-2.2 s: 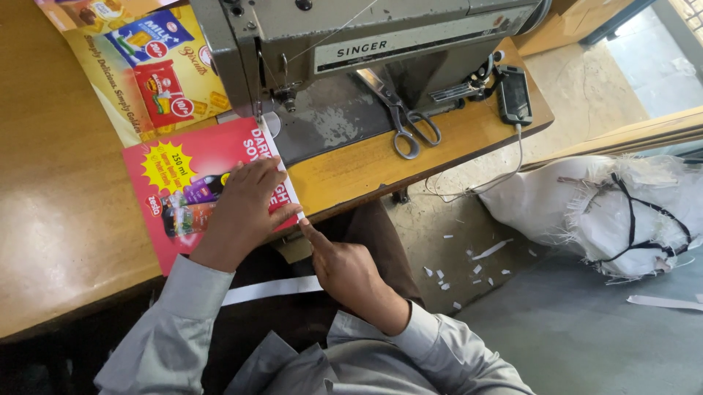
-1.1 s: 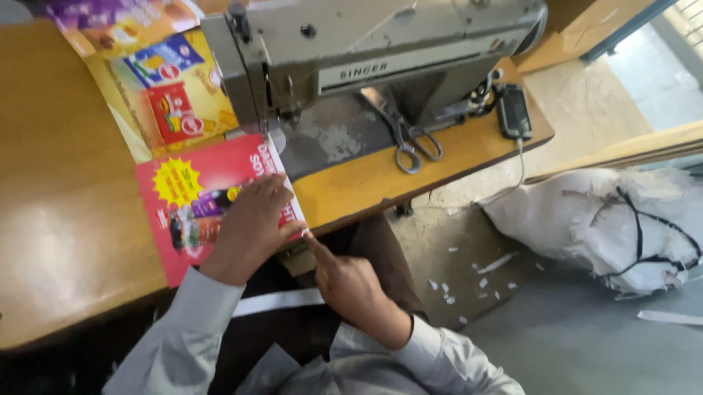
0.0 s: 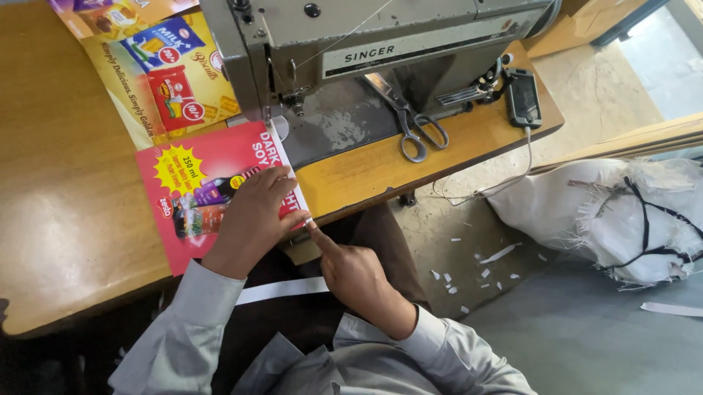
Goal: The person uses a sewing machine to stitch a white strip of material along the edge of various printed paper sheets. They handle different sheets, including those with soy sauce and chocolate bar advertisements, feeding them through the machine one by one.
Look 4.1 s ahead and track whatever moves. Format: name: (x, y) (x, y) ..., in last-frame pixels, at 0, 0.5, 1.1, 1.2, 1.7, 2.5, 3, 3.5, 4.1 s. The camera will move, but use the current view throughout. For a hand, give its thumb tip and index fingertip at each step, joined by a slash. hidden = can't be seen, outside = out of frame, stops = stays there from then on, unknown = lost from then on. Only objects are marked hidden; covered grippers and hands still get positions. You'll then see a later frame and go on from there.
red soy sauce advertisement sheet: (220, 195) (217, 191) (208, 179) (205, 174) (199, 154) (196, 157) (187, 174) (204, 170) (205, 166)
long white strip: (308, 216) (301, 213) (298, 214) (297, 210) (287, 185) (291, 180) (289, 188) (303, 212) (300, 210)
left hand: (306, 214)/(294, 185) (305, 215)/(291, 188) (282, 197)/(279, 199) (278, 199)/(282, 195) (266, 170)/(266, 172) (273, 162)/(279, 159) (272, 164)/(268, 171) (303, 199)/(289, 181) (301, 196)/(285, 174)
right hand: (328, 252)/(311, 225) (320, 253)/(302, 223) (312, 229)/(294, 203) (307, 223)/(291, 199) (296, 193)/(281, 171) (294, 189)/(285, 167) (313, 222)/(298, 195) (326, 257)/(312, 227) (325, 251)/(308, 222)

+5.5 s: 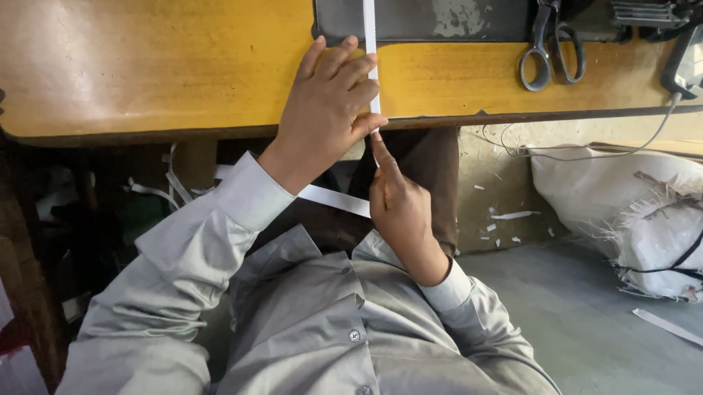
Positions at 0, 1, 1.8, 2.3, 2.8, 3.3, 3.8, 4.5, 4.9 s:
long white strip: (376, 108) (373, 89) (372, 40) (373, 36) (378, 96) (376, 97) (374, 80) (378, 77) (365, 43)
left hand: (383, 122)/(370, 95) (357, 78)/(369, 76) (350, 8)/outside (366, 20)/(375, 7) (383, 47)/(364, 31) (385, 109)/(380, 73) (380, 86)/(374, 52) (376, 56)/(370, 36) outside
right hand: (384, 179)/(379, 138) (382, 138)/(375, 97) (383, 54)/(371, 25) (385, 47)/(370, 26) (385, 162)/(381, 120) (381, 170)/(379, 130) (384, 150)/(379, 108) (379, 130)/(377, 92) (547, 62)/(570, 22)

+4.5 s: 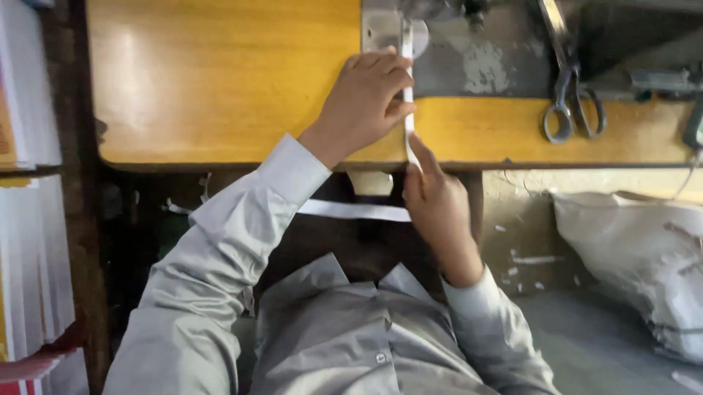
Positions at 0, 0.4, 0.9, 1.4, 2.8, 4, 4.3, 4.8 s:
long white strip: (410, 123) (399, 93) (411, 80) (416, 90) (419, 89) (403, 154) (406, 145) (413, 151)
large metal scissors: (568, 82) (568, 82) (569, 96) (525, 100) (551, 75) (551, 87) stops
left hand: (413, 108)/(408, 92) outside outside outside outside (406, 255)/(400, 258) (390, 299)/(398, 296) (191, 323)/(199, 329)
right hand: (411, 170)/(411, 138) (566, 119)/(587, 86) (557, 130)/(563, 132) (495, 124)/(532, 132) (518, 94)/(534, 91) (418, 178)/(414, 143) (421, 180)/(413, 136) (406, 176)/(416, 139)

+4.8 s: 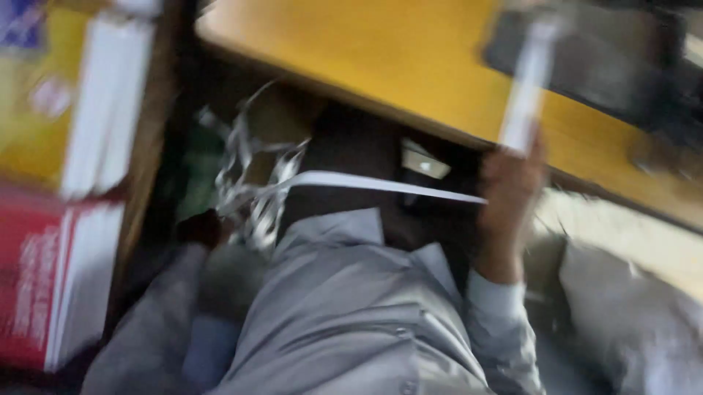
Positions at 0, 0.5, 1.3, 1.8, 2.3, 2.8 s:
long white strip: (516, 137) (531, 132) (522, 120) (518, 119) (512, 130) (515, 125)
left hand: (219, 214)/(223, 222) (253, 192)/(251, 190) (563, 100)/(598, 39) (549, 103)/(570, 56) (535, 125)/(551, 81) (530, 135)/(546, 94)
right hand: (509, 158)/(537, 125) (510, 151)/(542, 108) (514, 161)/(539, 123) (514, 160)/(534, 131) (505, 180)/(525, 148) (511, 186)/(526, 152)

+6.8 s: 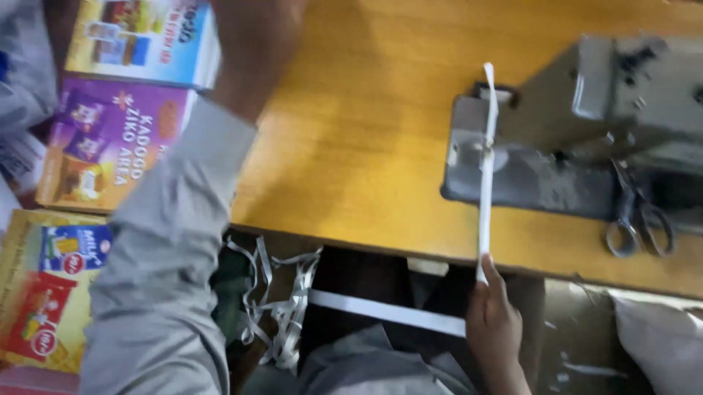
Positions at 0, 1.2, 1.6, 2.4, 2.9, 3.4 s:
long white strip: (484, 241) (486, 267) (484, 265) (485, 252) (487, 224) (489, 203)
red and white tomato sachet advertisement sheet: hidden (422, 214) (421, 216) (426, 181) (433, 150) (431, 142)
left hand: (329, 15)/(325, 11) (477, 242)/(494, 216) (489, 250)/(489, 219) (477, 240)/(481, 231) (479, 203)/(481, 203) (481, 182)/(484, 183)
right hand: (478, 291)/(485, 260) (485, 306)/(492, 274) (483, 306)/(488, 274) (490, 275)/(490, 246) (493, 236)/(488, 211) (493, 214)/(488, 190)

